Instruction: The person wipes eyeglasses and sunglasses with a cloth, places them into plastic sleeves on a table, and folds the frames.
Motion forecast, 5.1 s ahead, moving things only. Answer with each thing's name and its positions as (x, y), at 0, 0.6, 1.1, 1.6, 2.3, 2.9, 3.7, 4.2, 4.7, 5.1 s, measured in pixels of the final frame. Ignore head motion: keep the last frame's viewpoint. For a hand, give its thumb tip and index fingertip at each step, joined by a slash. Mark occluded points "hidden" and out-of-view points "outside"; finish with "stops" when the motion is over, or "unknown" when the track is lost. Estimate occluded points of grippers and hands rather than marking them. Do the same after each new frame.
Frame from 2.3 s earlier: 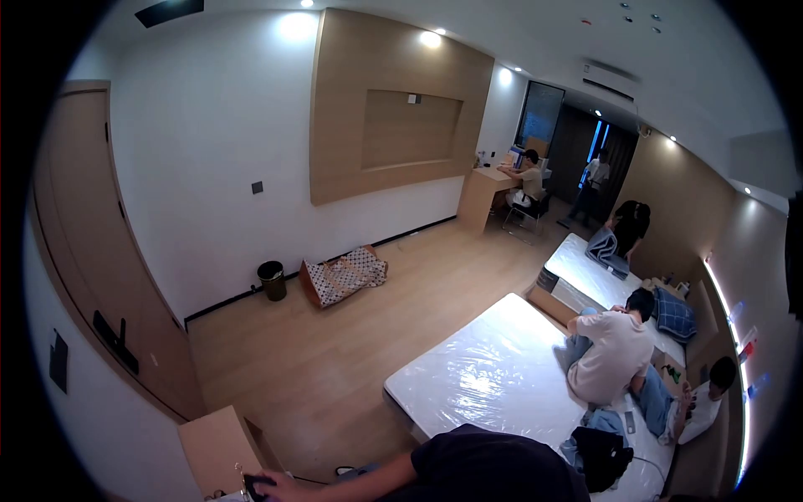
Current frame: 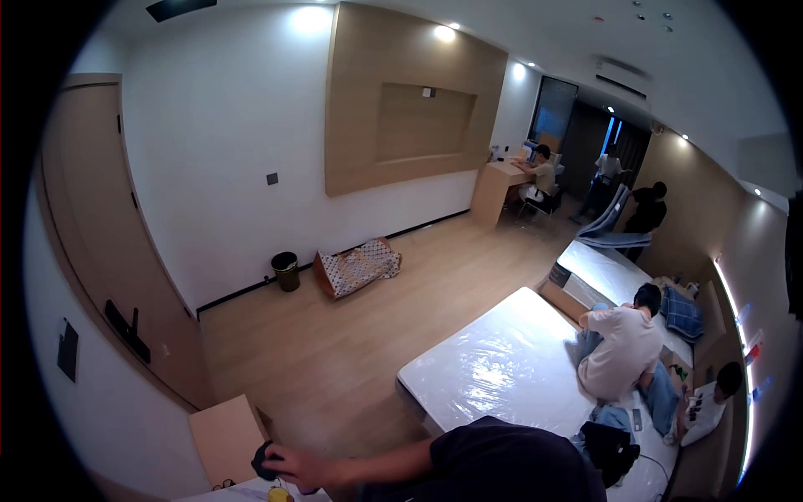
yellow-lens aviator glasses: (280, 494) (277, 501) outside outside outside outside outside outside outside outside
dark grey cleaning cloth: (265, 461) (264, 465) outside outside outside outside outside outside outside outside
left hand: outside/(283, 498) outside outside outside outside outside outside outside outside outside
right hand: (282, 477)/(267, 465) (278, 482)/(264, 472) outside outside outside outside outside outside outside outside

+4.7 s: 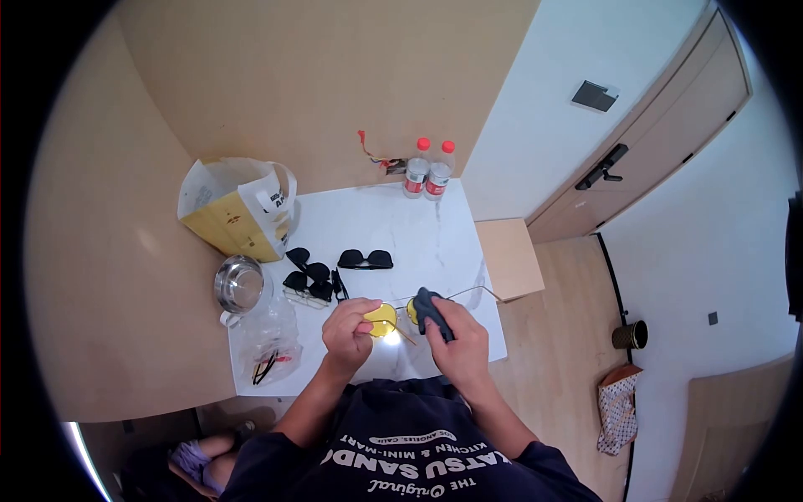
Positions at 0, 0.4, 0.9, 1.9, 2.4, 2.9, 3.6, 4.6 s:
yellow-lens aviator glasses: (399, 314) (404, 316) (402, 310) (405, 327) (379, 310) (418, 327) (440, 328) (366, 386)
dark grey cleaning cloth: (432, 312) (431, 321) (403, 327) (404, 349) (445, 322) (439, 338) stops
left hand: (372, 318)/(365, 313) (378, 315)/(374, 310) (389, 323)/(380, 316) (370, 311)/(369, 305) (317, 291)/(328, 295) (343, 302)/(354, 302) (357, 303)/(362, 306) (354, 372)/(355, 372)
right hand: (432, 321)/(437, 300) (428, 327)/(431, 307) (401, 335)/(403, 316) (405, 354)/(395, 341) (437, 336)/(446, 318) (454, 306)/(435, 306) (458, 308)/(445, 320) (401, 308)/(413, 325)

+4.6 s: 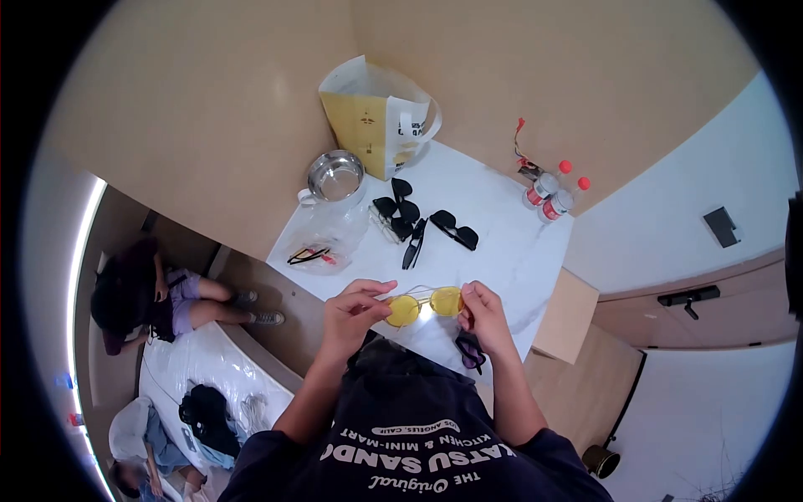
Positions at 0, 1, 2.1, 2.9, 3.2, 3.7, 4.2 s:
yellow-lens aviator glasses: (423, 305) (350, 300) (317, 253) (312, 256) (304, 258) (316, 259) (316, 259)
large black sunglasses: (454, 230) (454, 230) (454, 230) (454, 230) (454, 230) (457, 230) (459, 266)
left hand: (387, 307)/(388, 308) (328, 318)/(329, 305) (308, 259)/(305, 250) (297, 259)/(294, 248) (294, 260)/(296, 251) (436, 241)/(450, 227) (451, 271)/(459, 258)
right hand: (465, 284)/(463, 306) (391, 292)/(387, 293) (338, 253)/(338, 249) (344, 255)/(348, 251) (335, 305)/(330, 296) (371, 493)/(393, 483) (470, 327)/(468, 316)

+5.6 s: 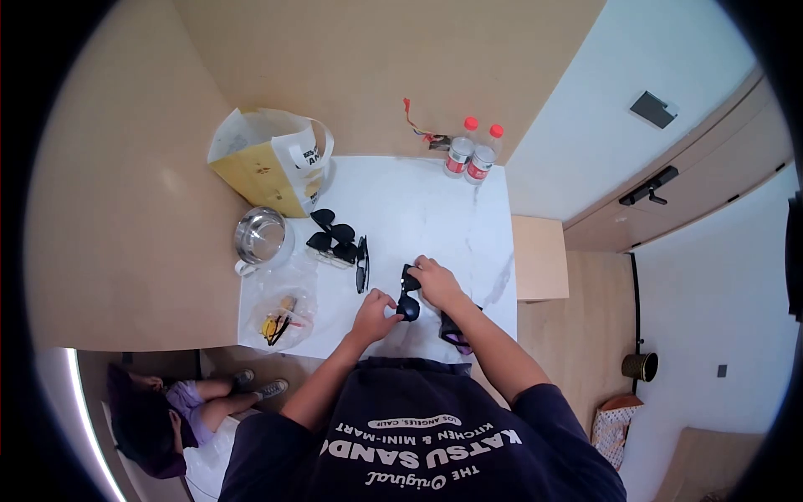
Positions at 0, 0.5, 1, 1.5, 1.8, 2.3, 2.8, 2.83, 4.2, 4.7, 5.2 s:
dark grey cleaning cloth: (452, 326) (452, 326) (452, 326) (452, 326) (452, 326) (452, 326) (452, 326) (452, 326) (452, 326) (452, 322) (459, 307)
large black sunglasses: (409, 292) (407, 308) (416, 298) (417, 312) (421, 315) (421, 312) (433, 296) (433, 296) (429, 294) (413, 277) (400, 268)
left hand: (399, 317)/(392, 306) (381, 303)/(381, 299) (379, 286)/(382, 280) (388, 304)/(391, 299) (379, 302)/(388, 302) (380, 289)/(384, 287) (383, 281)/(384, 280) (383, 281)/(384, 280) (375, 289)/(372, 281) (362, 278)/(362, 275) (351, 284)/(352, 280)
right hand: (424, 282)/(414, 275) (426, 294)/(424, 289) (448, 298)/(450, 294) (452, 310)/(455, 307) (457, 311)/(460, 309) (460, 315)/(466, 310) (472, 285)/(476, 281) (472, 283)/(477, 280) (489, 286)/(484, 276) (448, 337)/(461, 310) (456, 324)/(460, 296)

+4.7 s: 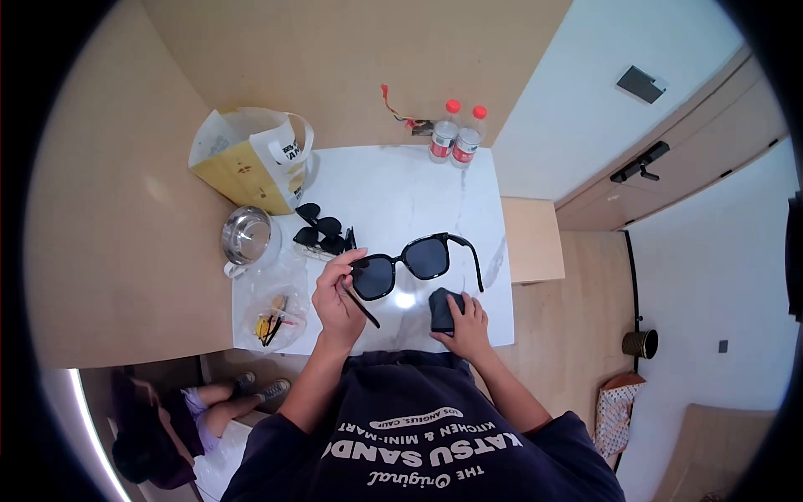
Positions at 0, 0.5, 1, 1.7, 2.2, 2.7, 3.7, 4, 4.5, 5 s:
dark grey cleaning cloth: (445, 310) (448, 294) (431, 270) (413, 284) (412, 276) (425, 274) (394, 307) (396, 288) (392, 301) (387, 308)
large black sunglasses: (399, 266) (385, 258) (381, 267) (386, 267) (377, 265) (381, 266) (398, 260) (409, 258) (407, 262) (400, 267)
left hand: (346, 271)/(346, 267) (336, 278)/(337, 273) (333, 280)/(338, 278) (339, 281)/(341, 277) (336, 283)/(335, 279) (338, 282)/(336, 278) (352, 283)/(351, 273) (361, 284)/(361, 275) (362, 287)/(357, 279) (352, 280)/(352, 279)
right hand: (442, 325)/(454, 297) (449, 312)/(450, 282) (429, 298)/(428, 257) (411, 304)/(409, 263) (415, 304)/(410, 264) (424, 299)/(422, 259) (397, 331)/(385, 288) (394, 320)/(387, 276) (386, 325)/(385, 284) (381, 329)/(377, 289)

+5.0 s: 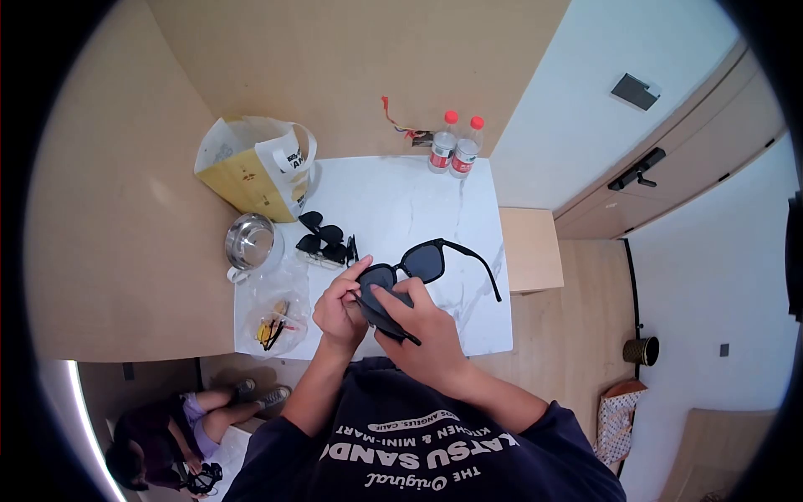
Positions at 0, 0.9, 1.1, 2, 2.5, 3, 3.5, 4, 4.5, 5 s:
dark grey cleaning cloth: (386, 309) (476, 263) (468, 263) (406, 279) (399, 274) (413, 267) (412, 271) (417, 252) (387, 280) (395, 275)
large black sunglasses: (399, 270) (379, 238) (384, 243) (388, 255) (392, 257) (394, 257) (394, 256) (392, 254) (404, 258) (398, 245)
left hand: (353, 282)/(353, 281) (343, 260)/(362, 254) (348, 262)/(371, 260) (358, 272)/(377, 276) (359, 270)/(378, 274) (359, 271)/(379, 276) (362, 270)/(380, 274) (359, 268)/(377, 271) (353, 261)/(375, 263) (353, 261)/(376, 258)
right hand: (381, 330)/(377, 290) (470, 279)/(477, 253) (463, 280)/(473, 248) (408, 301)/(401, 260) (402, 294)/(395, 257) (419, 288)/(415, 253) (421, 290)/(416, 254) (422, 280)/(420, 244) (398, 302)/(390, 268) (402, 296)/(397, 262)

